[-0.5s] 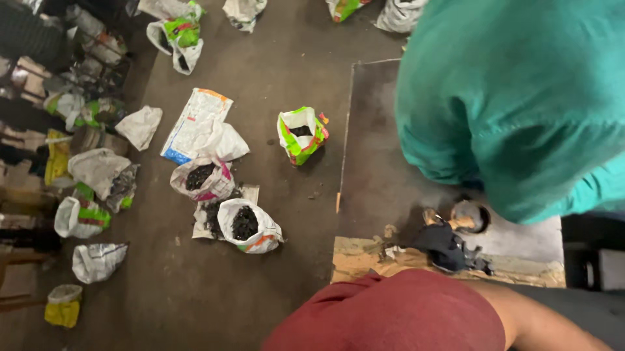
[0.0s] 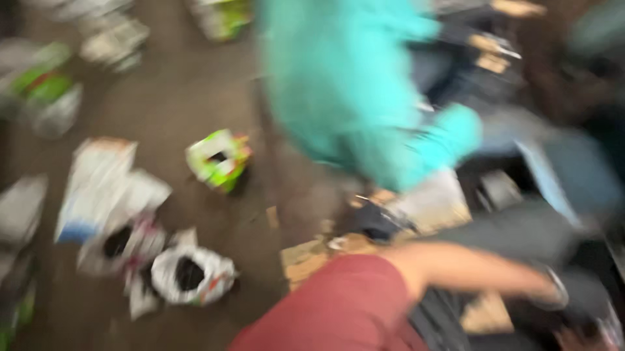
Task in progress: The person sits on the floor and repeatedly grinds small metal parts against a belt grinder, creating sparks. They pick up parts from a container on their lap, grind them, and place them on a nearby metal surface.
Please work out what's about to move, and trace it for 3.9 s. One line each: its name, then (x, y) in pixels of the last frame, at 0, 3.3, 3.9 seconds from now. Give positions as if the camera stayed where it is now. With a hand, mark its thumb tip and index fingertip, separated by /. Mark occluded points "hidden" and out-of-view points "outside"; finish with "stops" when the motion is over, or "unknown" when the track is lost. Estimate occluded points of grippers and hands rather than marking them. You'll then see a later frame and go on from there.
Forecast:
left hand: (622, 320)/(612, 315) (606, 322)/(609, 315) outside/(613, 293)

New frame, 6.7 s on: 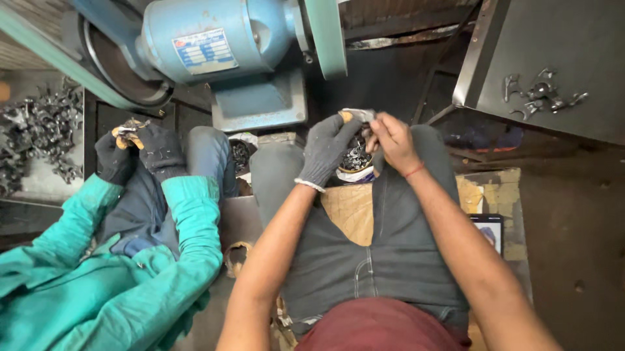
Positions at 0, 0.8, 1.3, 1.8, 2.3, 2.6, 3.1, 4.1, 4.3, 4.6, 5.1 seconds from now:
small curved metal lever: (359, 114) (354, 96) hidden hidden hidden hidden hidden hidden hidden hidden hidden
small curved metal lever: (511, 86) (511, 86) (511, 86) (434, 99) (369, 130) (357, 113) (345, 99) (370, 100) (367, 121) (368, 126) hidden
left hand: (354, 122)/(354, 123) (348, 99)/(351, 108) (349, 121)/(344, 119) (379, 139)/(376, 128) (362, 130)/(367, 122) (351, 120)/(353, 117) (343, 105)/(341, 112) (363, 108)/(365, 109) (361, 125)/(363, 119) (361, 128)/(365, 118) (363, 153)/(356, 147)
right hand: (374, 123)/(369, 131) (363, 94)/(355, 101) (465, 84)/(464, 83) (447, 93)/(457, 90) (374, 137)/(375, 125) (364, 123)/(362, 120) (359, 105)/(352, 118) (381, 110)/(377, 116) (375, 129)/(377, 131) (372, 132)/(374, 130) (494, 232)/(519, 197)

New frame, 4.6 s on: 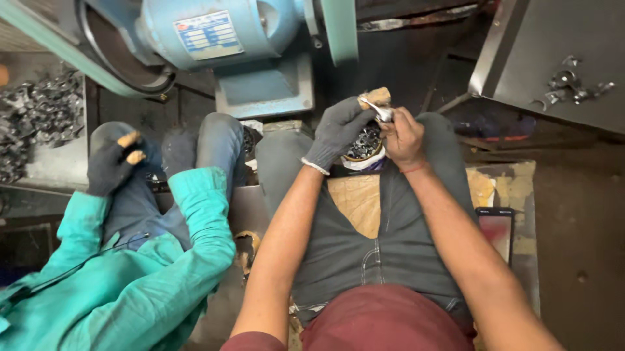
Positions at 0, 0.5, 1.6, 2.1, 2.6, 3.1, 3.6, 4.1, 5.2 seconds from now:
small curved metal lever: (550, 99) hidden hidden hidden hidden (391, 131) (387, 130) (380, 119) (367, 74)
left hand: (370, 113)/(375, 102) (372, 138)/(364, 131) (378, 157)/(372, 149) (374, 169)/(370, 163) (388, 158)/(386, 150) (379, 132)/(382, 122) (379, 127)/(384, 119) (374, 122)/(378, 124) (366, 81)/(372, 87)
right hand: (382, 117)/(383, 115) (502, 219)/(529, 185) unknown

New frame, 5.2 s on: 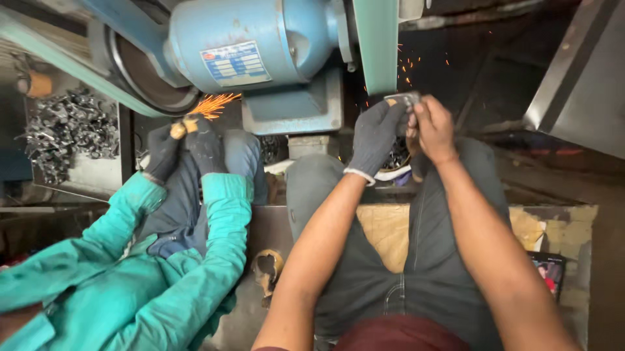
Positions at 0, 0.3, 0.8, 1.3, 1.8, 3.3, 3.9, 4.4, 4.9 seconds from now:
small curved metal lever: (403, 98) (409, 134) hidden hidden hidden hidden hidden hidden hidden
small curved metal lever: hidden hidden hidden hidden (427, 147) (390, 101) (399, 103) hidden hidden
left hand: (402, 106)/(408, 111) (401, 140)/(406, 130) (398, 163)/(395, 152) (409, 147)/(409, 116) (410, 154)/(412, 134) (390, 109)/(389, 118) (395, 112)/(402, 113) (411, 149)/(407, 139) (438, 151)/(426, 156)
right hand: (418, 107)/(413, 114) (419, 143)/(419, 141) (601, 97)/(614, 95) (317, 74)/(322, 59) (428, 153)/(430, 137) (401, 101)/(396, 113) (411, 106)/(407, 111) (618, 113)/outside unknown

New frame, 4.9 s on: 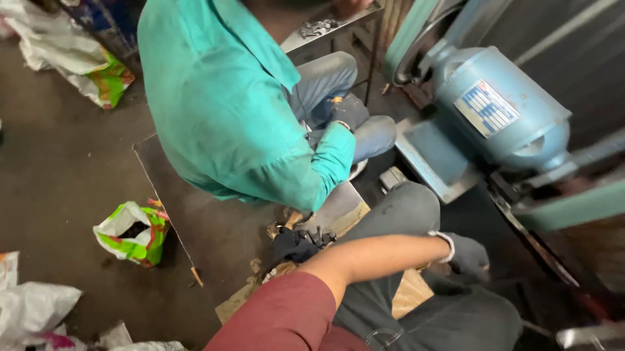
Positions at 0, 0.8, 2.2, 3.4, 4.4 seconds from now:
small curved metal lever: hidden (482, 284) (511, 246) (497, 272) (493, 244)
left hand: (492, 285)/(474, 280) (482, 285)/(489, 283) (512, 249)/(508, 251) (504, 276)/(502, 270) (499, 246)/(485, 246)

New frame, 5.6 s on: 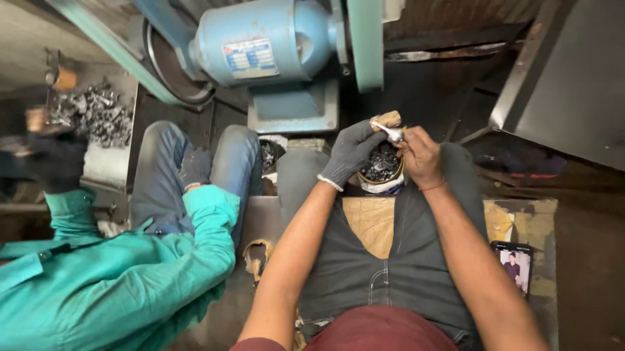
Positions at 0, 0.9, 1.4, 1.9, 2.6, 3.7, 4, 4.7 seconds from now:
small curved metal lever: hidden (583, 120) hidden hidden (406, 145) (410, 142) stops
left hand: (383, 134)/(385, 125) (388, 170)/(382, 166) (403, 201)/(413, 197) unknown
right hand: (400, 140)/(399, 135) (583, 113)/(593, 113) (581, 118)/(610, 115) (358, 128)/(360, 114) (414, 157)/(415, 146) (423, 152)/(416, 147) (424, 150)/(414, 154) (419, 151)/(415, 152)

